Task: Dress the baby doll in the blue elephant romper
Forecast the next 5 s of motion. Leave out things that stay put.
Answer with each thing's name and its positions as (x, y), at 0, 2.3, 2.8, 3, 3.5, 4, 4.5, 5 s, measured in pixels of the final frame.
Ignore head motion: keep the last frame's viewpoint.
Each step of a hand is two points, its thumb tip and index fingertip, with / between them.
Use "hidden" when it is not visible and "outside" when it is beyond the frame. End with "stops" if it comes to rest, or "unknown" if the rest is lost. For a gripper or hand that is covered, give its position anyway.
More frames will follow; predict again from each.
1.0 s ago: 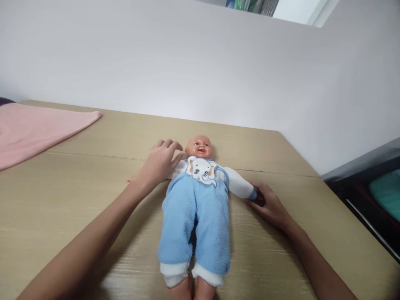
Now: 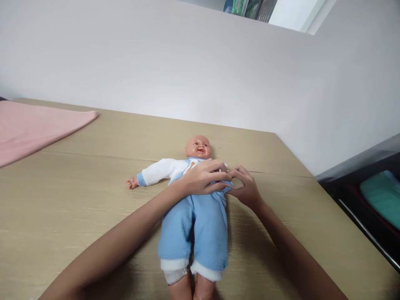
left hand: (229, 184)/(230, 181) (215, 158)/(217, 155) (214, 160)/(217, 156) (210, 163)/(216, 158) (208, 166)/(209, 162) (173, 185)/(173, 188) (173, 180)/(172, 178) outside/(170, 255)

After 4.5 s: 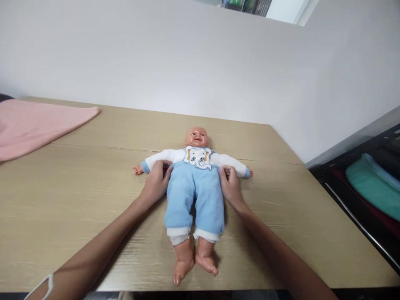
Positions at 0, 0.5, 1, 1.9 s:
left hand: (172, 165)/(171, 165) (186, 261)/(169, 222) (166, 257)/(168, 233) (223, 177)/(228, 158)
right hand: (220, 166)/(222, 168) (202, 263)/(210, 224) (213, 264)/(215, 236) (237, 176)/(243, 164)

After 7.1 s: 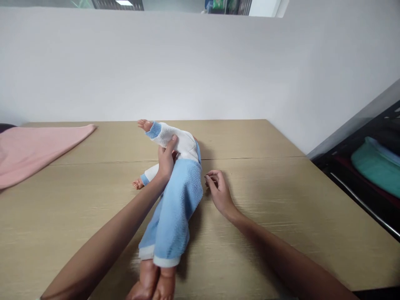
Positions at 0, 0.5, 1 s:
baby doll: (181, 179) (192, 184) (197, 188)
blue elephant romper: (177, 203) (189, 206) (196, 206)
left hand: (177, 135)/(177, 136) (206, 144)/(201, 140) (229, 176)/(226, 155)
right hand: (206, 176)/(208, 176) (223, 163)/(218, 169) (241, 155)/(226, 165)

